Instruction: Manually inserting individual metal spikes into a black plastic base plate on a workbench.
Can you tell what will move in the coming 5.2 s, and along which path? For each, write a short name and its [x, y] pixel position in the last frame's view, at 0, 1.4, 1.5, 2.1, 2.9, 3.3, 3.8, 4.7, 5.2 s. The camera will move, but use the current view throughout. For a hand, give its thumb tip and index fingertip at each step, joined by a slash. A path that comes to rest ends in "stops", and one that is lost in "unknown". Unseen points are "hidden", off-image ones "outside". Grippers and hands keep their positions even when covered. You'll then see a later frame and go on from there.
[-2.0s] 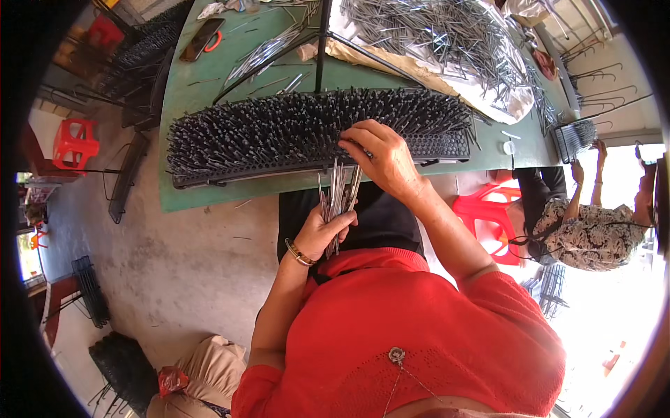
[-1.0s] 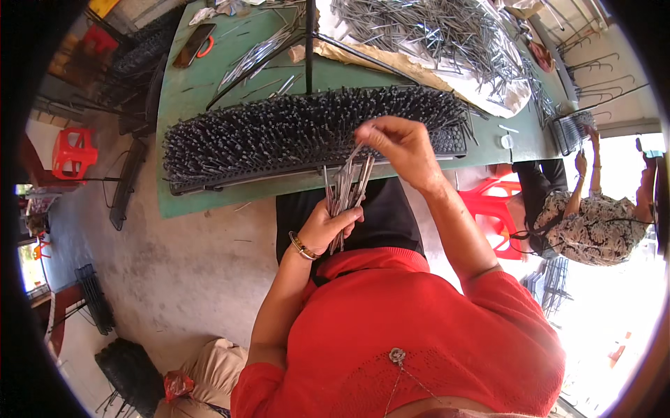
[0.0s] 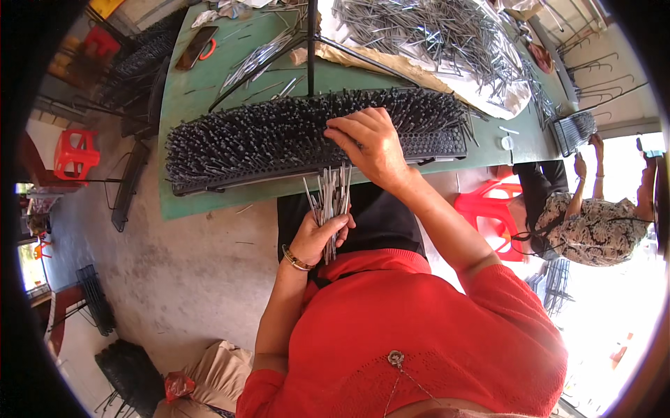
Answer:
bundle of metal spikes: [331, 205] [329, 207] [329, 207] [331, 207] [342, 199] [341, 198] [337, 199] [346, 201] [348, 200]
few thin metal spikes: hidden hidden hidden hidden [353, 171] [372, 145] hidden hidden hidden
left hand: [344, 217]/[350, 211] [344, 216]/[348, 201] [345, 216]/[349, 201] [346, 217]/[351, 202] [359, 211]/[365, 193] [357, 209]/[362, 188] [351, 212]/[352, 187] [359, 214]/[363, 192] [361, 214]/[365, 201]
right hand: [333, 136]/[334, 124] [347, 129]/[347, 119] [348, 129]/[347, 119] [340, 149]/[334, 135] [360, 154]/[358, 152] [375, 129]/[376, 118] [346, 127]/[347, 111] [357, 157]/[352, 154] [371, 149]/[369, 150]

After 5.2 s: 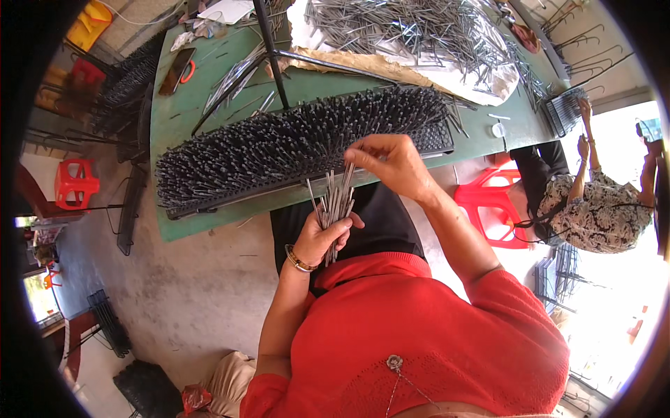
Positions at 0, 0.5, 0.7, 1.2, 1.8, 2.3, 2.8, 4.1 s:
few thin metal spikes: [348, 177] [343, 142] hidden hidden hidden hidden hidden hidden
left hand: [348, 222]/[352, 208] [347, 222]/[350, 203] [346, 222]/[350, 205] [347, 223]/[350, 210] [346, 223]/[349, 208] [339, 211]/[345, 200] [342, 212]/[344, 207] [349, 216]/[352, 199]
right hand: [348, 157]/[348, 157] [354, 126]/[351, 117] [351, 133]/[346, 123] [346, 140]/[341, 130] [349, 136]/[342, 129] [350, 164]/[345, 163] [361, 162]/[362, 156] [344, 154]/[344, 145]

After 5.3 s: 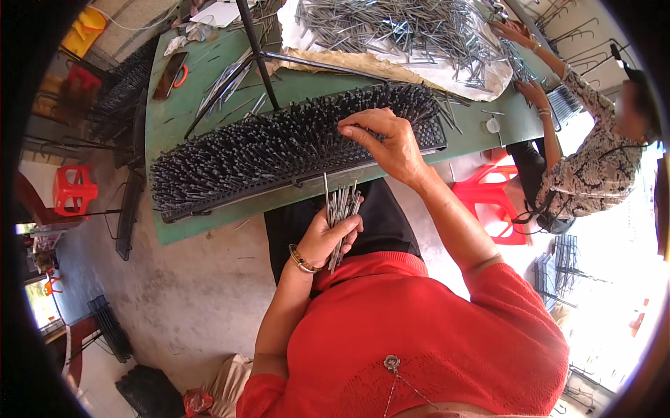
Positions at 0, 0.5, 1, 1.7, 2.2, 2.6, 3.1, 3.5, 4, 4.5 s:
bundle of metal spikes: [340, 217] [339, 216] [340, 217] [326, 222] [322, 223] [310, 229] [301, 230] [298, 230] [305, 230] [305, 231]
few thin metal spikes: hidden hidden hidden hidden hidden hidden hidden [300, 201] [295, 154] [289, 159]
left hand: [356, 218]/[360, 200] [356, 217]/[359, 203] [357, 220]/[358, 207] [337, 217]/[344, 204] [336, 223]/[342, 208] [320, 222]/[328, 208] [310, 221]/[316, 206] [310, 220]/[312, 205] [318, 222]/[323, 208] [318, 221]/[322, 209]
right hand: [350, 131]/[346, 123] [339, 147]/[333, 135] [345, 154]/[338, 149] [328, 145]/[322, 131] [320, 179]/[320, 181] [284, 149]/[279, 133] [272, 167]/[266, 156] [295, 196]/[301, 190] [299, 144]/[298, 132] [296, 150]/[293, 139]

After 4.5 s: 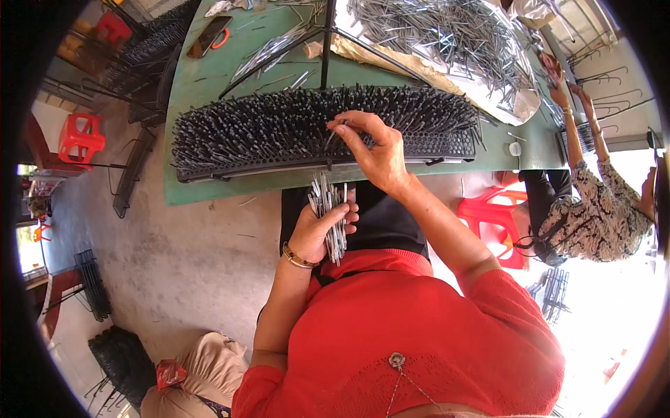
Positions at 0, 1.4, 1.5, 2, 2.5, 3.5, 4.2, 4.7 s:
bundle of metal spikes: [329, 214] [338, 214] [337, 213] [337, 214] [341, 216] [348, 215] [353, 216] hidden
few thin metal spikes: hidden [357, 191] [360, 180] [345, 138] hidden hidden hidden hidden
left hand: [344, 207]/[349, 196] [353, 202]/[360, 190] [351, 201]/[359, 191] [350, 206]/[357, 193] [354, 209]/[360, 199] [360, 205]/[371, 198] [367, 208]/[374, 204] unknown
right hand: [340, 130]/[339, 119] [356, 172]/[355, 175] [363, 156]/[359, 159] [354, 126]/[357, 116] [346, 142]/[349, 129] [350, 168]/[349, 163] [381, 123]/[378, 115] [359, 146]/[356, 130]

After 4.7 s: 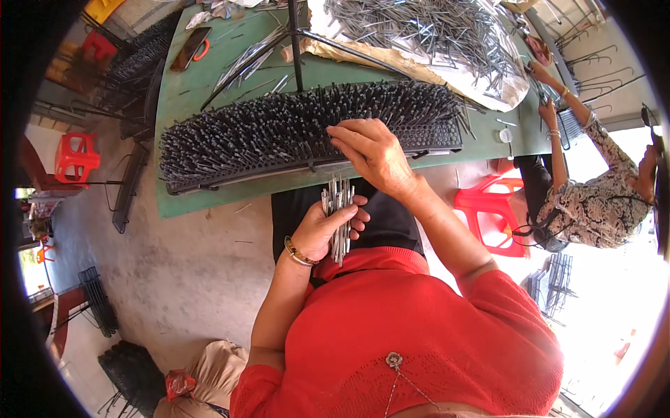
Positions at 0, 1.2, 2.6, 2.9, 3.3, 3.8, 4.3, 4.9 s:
bundle of metal spikes: hidden [342, 216] [370, 203] [368, 205] [370, 203] [369, 204] [372, 206] [377, 201]
right hand: [338, 146]/[333, 130] [337, 149]/[337, 137] [388, 110]/[390, 98] [392, 106]/[395, 95] [389, 110]/[394, 98] [389, 113]/[395, 99] [377, 133]/[375, 119] [387, 156]/[383, 161]

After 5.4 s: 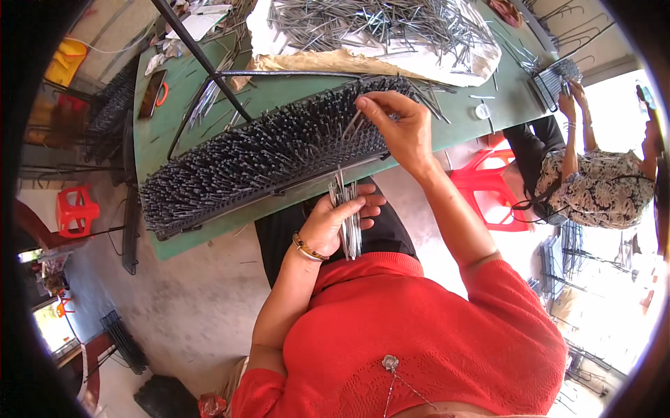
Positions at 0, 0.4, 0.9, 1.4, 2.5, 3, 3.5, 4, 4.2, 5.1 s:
right hand: [362, 105]/[363, 101] [349, 123]/[348, 113] [348, 130]/[346, 119] [352, 131]/[350, 117] [360, 122]/[359, 110] [363, 131]/[353, 115] [357, 129]/[345, 115] [357, 128]/[351, 114] [356, 157]/[356, 147] [381, 113]/[383, 101]

